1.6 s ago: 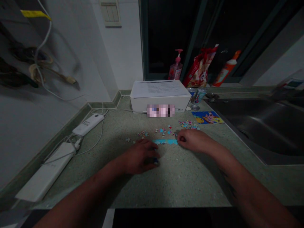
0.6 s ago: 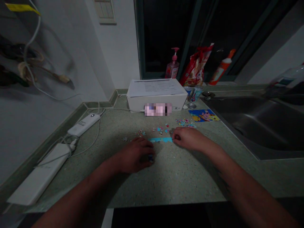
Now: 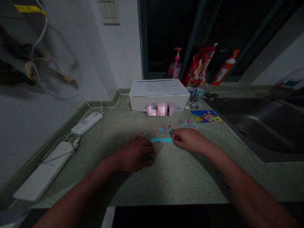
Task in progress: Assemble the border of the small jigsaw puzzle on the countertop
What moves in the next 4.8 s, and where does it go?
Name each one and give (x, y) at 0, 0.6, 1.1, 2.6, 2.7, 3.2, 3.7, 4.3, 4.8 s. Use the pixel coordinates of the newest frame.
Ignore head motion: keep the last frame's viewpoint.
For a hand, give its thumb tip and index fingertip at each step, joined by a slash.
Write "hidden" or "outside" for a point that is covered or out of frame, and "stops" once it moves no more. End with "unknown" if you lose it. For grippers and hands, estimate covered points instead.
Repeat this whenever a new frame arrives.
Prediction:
left hand: (152, 163)/(155, 157) (127, 135)/(131, 133) (126, 139)/(127, 140) (131, 139)/(135, 140) (131, 137)/(135, 139) (139, 139)/(143, 137) stops
right hand: (176, 140)/(174, 142) (179, 135)/(179, 137) (178, 132)/(179, 135) (178, 130)/(176, 131) (178, 130)/(176, 130) (176, 129)/(174, 130) (174, 129)/(170, 129) (172, 130)/(168, 130) (170, 130)/(164, 128)

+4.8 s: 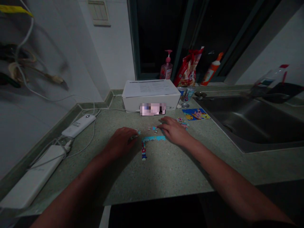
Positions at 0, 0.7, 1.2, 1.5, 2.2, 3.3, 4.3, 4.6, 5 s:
light blue puzzle piece: (154, 129) (154, 128) (154, 128) (154, 128) (148, 138) (166, 135) stops
left hand: (135, 139)/(139, 137) (136, 140)/(140, 138) (136, 140)/(140, 138) (136, 140)/(140, 137) (145, 141)/(145, 140) (147, 155)/(151, 146) (149, 157)/(152, 148) (147, 156)/(151, 148) (146, 158)/(148, 148)
right hand: (163, 129)/(158, 127) (154, 128)/(152, 128) (154, 129)/(154, 128) (155, 129)/(154, 128) (153, 138)/(148, 135) (170, 137)/(167, 136) (169, 137)/(166, 139) (169, 136)/(167, 138) (170, 138)/(169, 138)

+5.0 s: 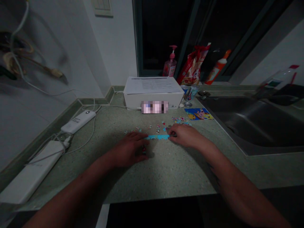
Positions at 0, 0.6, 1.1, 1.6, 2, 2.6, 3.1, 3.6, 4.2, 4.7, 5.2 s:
left hand: (147, 157)/(149, 147) (146, 159)/(145, 151) (145, 158)/(146, 152) (145, 161)/(145, 161) (144, 159)/(144, 162) (144, 159)/(144, 162) (144, 152)/(143, 154) (130, 138)/(131, 137) (128, 137)/(130, 137) stops
right hand: (172, 137)/(170, 137) (171, 137)/(168, 136) (170, 137)/(168, 136) (170, 137)/(168, 137) (170, 137)/(167, 136) (169, 137)/(167, 136) (170, 132)/(167, 135) (171, 130)/(167, 131) (176, 127)/(171, 126) (173, 128)/(171, 128) (175, 128)/(171, 128)

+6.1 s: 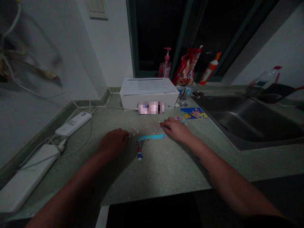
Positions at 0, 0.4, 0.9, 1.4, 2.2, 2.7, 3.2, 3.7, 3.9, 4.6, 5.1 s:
blue and pink puzzle piece: (161, 129) (161, 128) (166, 128) (165, 136) stops
left hand: (126, 138)/(128, 139) (129, 138)/(133, 137) (143, 151)/(146, 146) (143, 153)/(147, 148) (143, 154)/(146, 149) (130, 134)/(133, 133) (120, 135)/(124, 135) (120, 136)/(122, 136) (126, 133)/(129, 132) (142, 141)/(142, 141) (143, 142)/(142, 142)
right hand: (165, 128)/(161, 127) (162, 129)/(163, 128) (168, 128)/(164, 128) (167, 134)/(164, 135) (167, 134)/(165, 135) (165, 125)/(164, 126) (164, 127)/(162, 126) (164, 128)/(162, 127) (163, 127)/(160, 127) (147, 144)/(144, 141) (147, 145)/(146, 141)

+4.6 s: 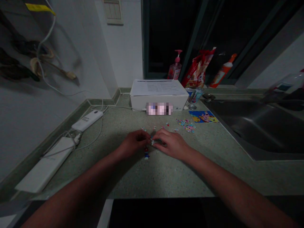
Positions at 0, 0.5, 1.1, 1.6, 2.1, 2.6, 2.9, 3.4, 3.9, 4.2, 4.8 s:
white and blue patterned puzzle piece: (152, 142) (153, 141) (175, 131) (175, 131) hidden hidden hidden hidden hidden hidden hidden
left hand: (150, 141)/(149, 141) (150, 142)/(149, 142) (129, 132)/(133, 133) (124, 129)/(127, 130) (132, 137)/(134, 137) (131, 138)/(132, 138) (137, 135)/(139, 136) (132, 139)/(135, 140) (132, 133)/(135, 134) (137, 132)/(138, 132) (136, 132)/(138, 133)
right hand: (154, 145)/(151, 142) (154, 145)/(153, 142) (181, 126)/(177, 127) (179, 130)/(176, 129) (179, 130)/(179, 132) (180, 131)/(179, 132) (180, 131)/(179, 132) (179, 130)/(179, 133) (179, 131)/(179, 132) (179, 130)/(178, 132) (174, 128)/(171, 128)

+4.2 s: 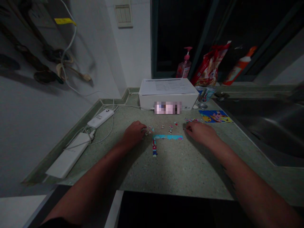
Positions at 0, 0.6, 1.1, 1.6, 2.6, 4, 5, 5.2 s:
red and white puzzle piece: (176, 124) (176, 124) hidden hidden hidden (175, 121) (159, 140) (159, 144)
left hand: (145, 130)/(146, 130) (144, 130)/(146, 131) (144, 130)/(146, 129) (146, 130)/(148, 129) (135, 127)/(136, 127) (136, 132)/(139, 131) (156, 138)/(156, 141) (158, 142)/(156, 146)
right hand: (187, 130)/(187, 131) (182, 127)/(180, 127) (172, 126)/(170, 127) (175, 124)/(172, 124) (171, 132)/(170, 130) (176, 124)/(174, 123) (159, 143)/(157, 138) (162, 147)/(158, 143)

